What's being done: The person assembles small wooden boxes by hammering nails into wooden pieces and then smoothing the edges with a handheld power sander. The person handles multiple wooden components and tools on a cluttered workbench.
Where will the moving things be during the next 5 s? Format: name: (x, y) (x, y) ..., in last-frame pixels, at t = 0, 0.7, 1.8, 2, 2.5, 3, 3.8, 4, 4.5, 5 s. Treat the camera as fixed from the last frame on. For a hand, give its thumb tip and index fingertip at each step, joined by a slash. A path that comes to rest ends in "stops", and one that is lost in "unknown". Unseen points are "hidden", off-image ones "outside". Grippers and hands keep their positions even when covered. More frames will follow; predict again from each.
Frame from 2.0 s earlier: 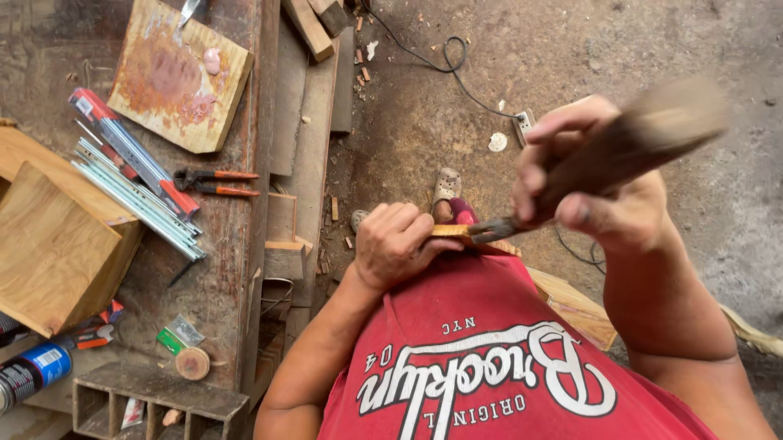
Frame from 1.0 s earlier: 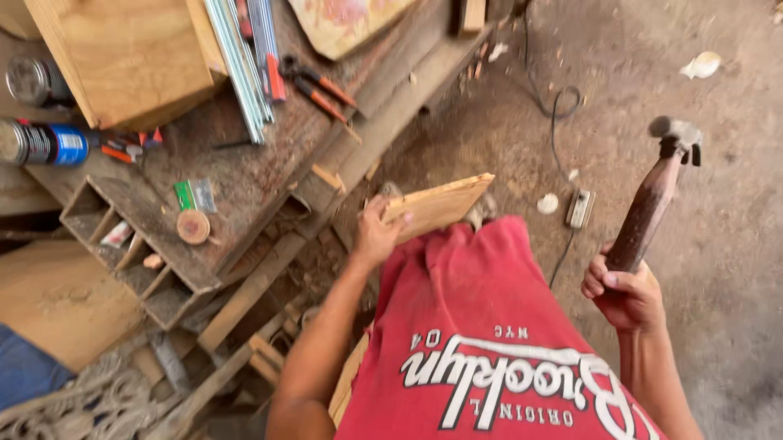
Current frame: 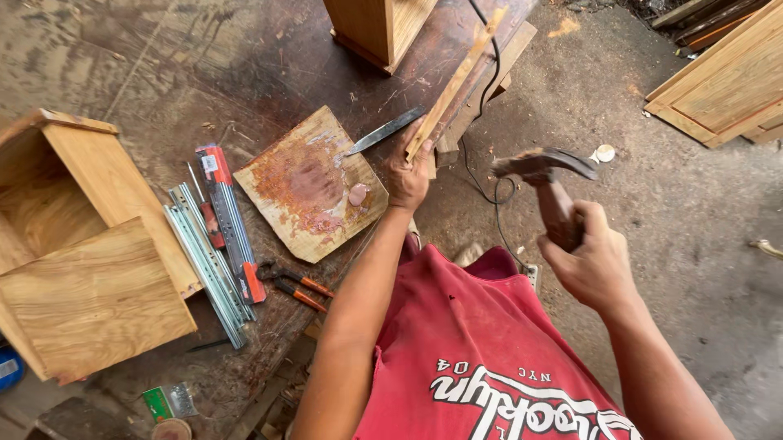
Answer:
claw hammer with wooden handle: (554, 205) (440, 122) (452, 143) (499, 127) outside outside hidden hidden hidden outside
narrow wooden board: (455, 86) (466, 82) (465, 83) (476, 90) (479, 66) (428, 213) (271, 393) (259, 374) (258, 393) (253, 376)
wide wooden panel: (95, 299) (95, 299) (95, 299) (95, 299) (95, 299) (95, 299) (86, 378) (88, 368) (105, 242) (294, 296)
left hand: (431, 143)/(422, 121) (438, 147)/(435, 121) (437, 148)/(432, 123) (439, 143)/(434, 120) (445, 127)/(433, 111) (417, 277)/(405, 270) (275, 435)/(273, 427) (257, 412)/(259, 405) (254, 424)/(242, 421) (241, 420)/(238, 411)
right hand: (541, 240)/(571, 206) (498, 176)/(485, 119) (504, 189)/(484, 138) (539, 178)/(525, 123) (577, 14)/outside (495, 13)/(490, 3) (141, 280)/(149, 274) (132, 272)/(142, 272) (174, 174)/(174, 172) (356, 253)/(322, 216)

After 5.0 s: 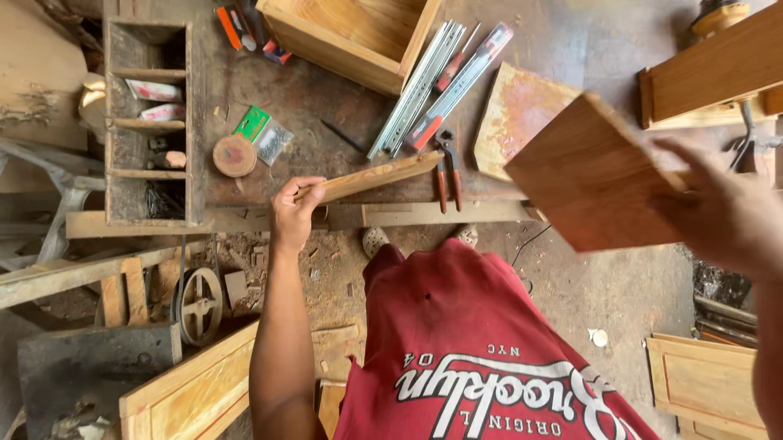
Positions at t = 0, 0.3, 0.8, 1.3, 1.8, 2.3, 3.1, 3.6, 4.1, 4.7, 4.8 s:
narrow wooden board: (373, 178) (378, 182) (379, 186) (377, 185) (375, 186) (370, 192) (370, 194) (369, 194) (373, 195) stops
wide wooden panel: (599, 175) (539, 200) (522, 216) (338, 171) (301, 177) (295, 180) (288, 185) (282, 192) (281, 209) (261, 199) (263, 188)
left hand: (322, 191)/(322, 183) (326, 191)/(329, 185) (333, 199)/(331, 189) (338, 204)/(315, 173) (329, 193)/(318, 178) (323, 197)/(319, 184) (324, 196)/(320, 190) (322, 199)/(317, 187) (327, 199)/(322, 186) (333, 201)/(328, 186) (332, 195)/(331, 185)
right hand: (647, 200)/(649, 163) (563, 192)/(543, 162) (542, 216)/(554, 179) (394, 155)/(358, 143) (348, 151)/(302, 116) (345, 150)/(291, 133) (346, 161)/(277, 140) (345, 166)/(282, 149) (348, 181)/(292, 166) (349, 194)/(283, 173) (354, 190)/(292, 159)

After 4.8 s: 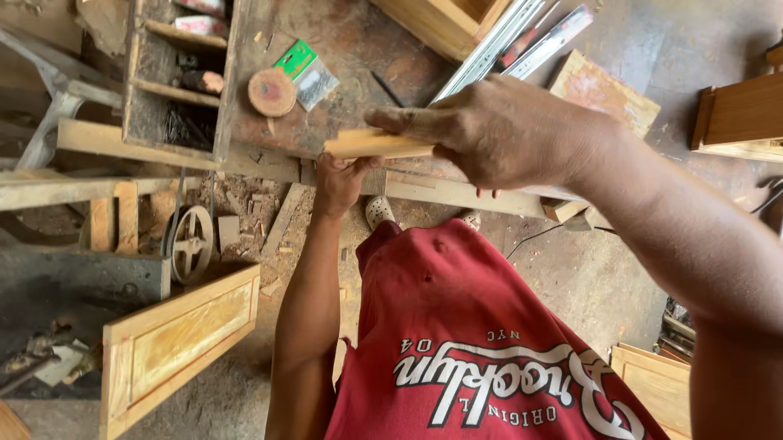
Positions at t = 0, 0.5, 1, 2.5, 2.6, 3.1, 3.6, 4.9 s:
claw hammer with wooden handle: (750, 266) (750, 266) (750, 266) (750, 266) (750, 266) (750, 266) (750, 266) (590, 159)
narrow wooden board: (426, 163) (433, 157) (436, 156) (438, 172) (432, 171) (429, 172) (348, 152) (381, 145)
wide wooden panel: (391, 144) (464, 234) (471, 236) (437, 162) (435, 164) (495, 60) outside (521, 8)
left hand: (380, 156)/(379, 145) (370, 204)/(381, 190) (375, 208)/(385, 191) (377, 169)/(370, 164) (377, 166)/(370, 162) (374, 177)/(371, 163) (278, 153)/(277, 147) (602, 146)/(592, 127)
right hand: (438, 163)/(382, 111) (513, 200)/(505, 166) (514, 201)/(506, 170) (493, 183)/(487, 176) (495, 182)/(490, 176) (541, 125)/(535, 127) (566, 8)/(545, 17) (742, 179)/(733, 174)

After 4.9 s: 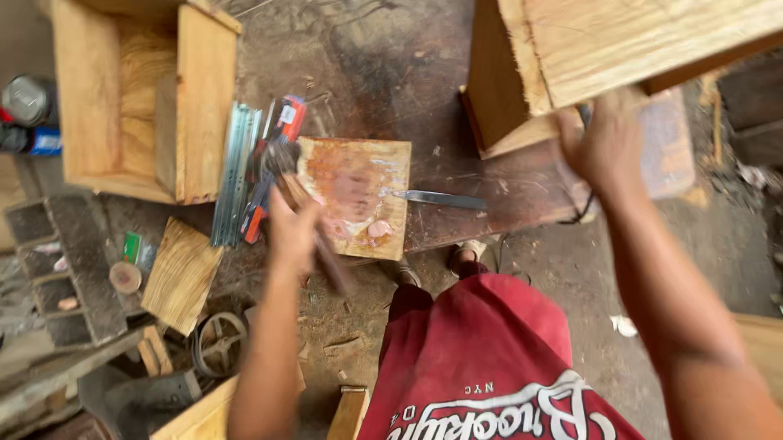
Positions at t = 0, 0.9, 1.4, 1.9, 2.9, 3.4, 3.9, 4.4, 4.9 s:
claw hammer with wooden handle: (308, 220) (307, 103) stops
yellow power sander: hidden (615, 313) (720, 308) (736, 284) (613, 198) (608, 193) (631, 209) (621, 209) (593, 222)
open wooden box frame: (599, 59) (599, 59) (599, 59) (599, 59) (544, 117) (536, 110) (520, 117) (555, 103) (601, 94)
left hand: (320, 198)/(308, 182) (366, 106)/(369, 88) (648, 380)/(694, 380) (710, 348)/(764, 341) (702, 219)/outside (699, 216)/outside (675, 218)/(773, 143) (687, 215)/(659, 127) (667, 221)/(653, 141)
right hand: (564, 118)/(565, 108) (618, 344)/(603, 290) (701, 323)/(689, 291) (714, 307)/(699, 282) (597, 210)/(591, 194) (595, 197)/(587, 190) (616, 218)/(610, 206) (609, 226)/(602, 210) (570, 206)/(563, 197)

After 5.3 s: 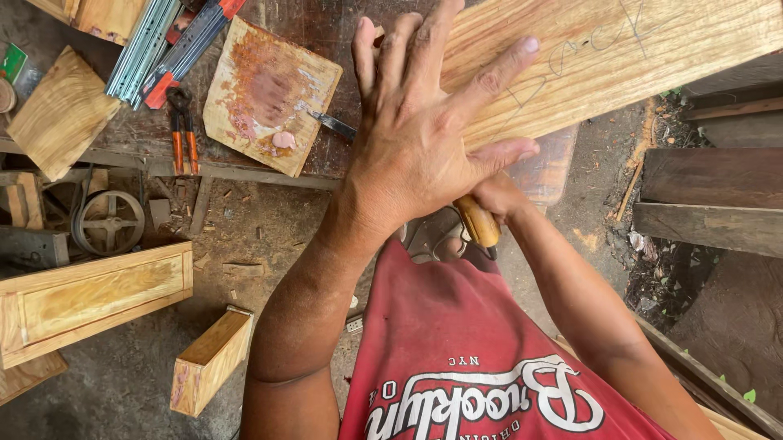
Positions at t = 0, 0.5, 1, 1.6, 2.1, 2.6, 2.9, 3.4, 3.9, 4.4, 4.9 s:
yellow power sander: (475, 214) (501, 207) (479, 221) (474, 217) (519, 187) (530, 182) (488, 189) (532, 183) (547, 193) (469, 251) (502, 233)
open wooden box frame: (575, 67) (567, 76) (557, 79) (541, 95) (547, 94) (565, 90) (603, 83) (606, 82) (577, 104) (573, 117) (572, 108)
left hand: (530, 152)/(534, 47) (531, 152)/(530, 52) (523, 148)/(523, 50) (524, 140)/(510, 52) (518, 133)/(501, 47) (525, 125)/(519, 34) (533, 132)/(540, 32) (542, 138)/(545, 30) (496, 151)/(534, 36) (512, 170)/(554, 86) (507, 158)/(524, 54)
right hand: (455, 179)/(451, 172) (479, 175)/(475, 164) (463, 220)/(459, 204) (460, 235)/(462, 214) (499, 201)/(501, 193) (510, 200)/(513, 190) (483, 204)/(481, 190) (519, 197)/(519, 190) (531, 215)/(528, 209) (463, 275)/(454, 242) (493, 261)/(491, 239)

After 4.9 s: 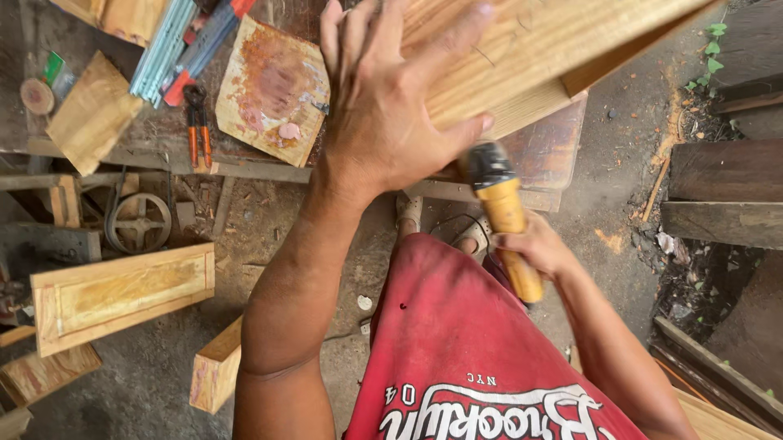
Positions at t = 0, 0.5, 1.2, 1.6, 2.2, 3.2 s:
yellow power sander: (505, 218) (515, 270) (448, 244) (484, 257) (445, 244) (514, 283)
open wooden box frame: (538, 55) (611, 114) (597, 129) (590, 133) (586, 145) (616, 119)
left hand: (487, 118)/(490, 5) (643, 104)/(592, 38) (635, 87)/(575, 39) (619, 84)/(561, 52) (613, 90)/(554, 68) (670, 106)/(675, 105)
right hand: (496, 245)/(496, 224) (506, 300)/(502, 269) (433, 258)/(441, 235) (468, 271)/(474, 252) (429, 260)/(439, 236) (490, 306)/(501, 277)

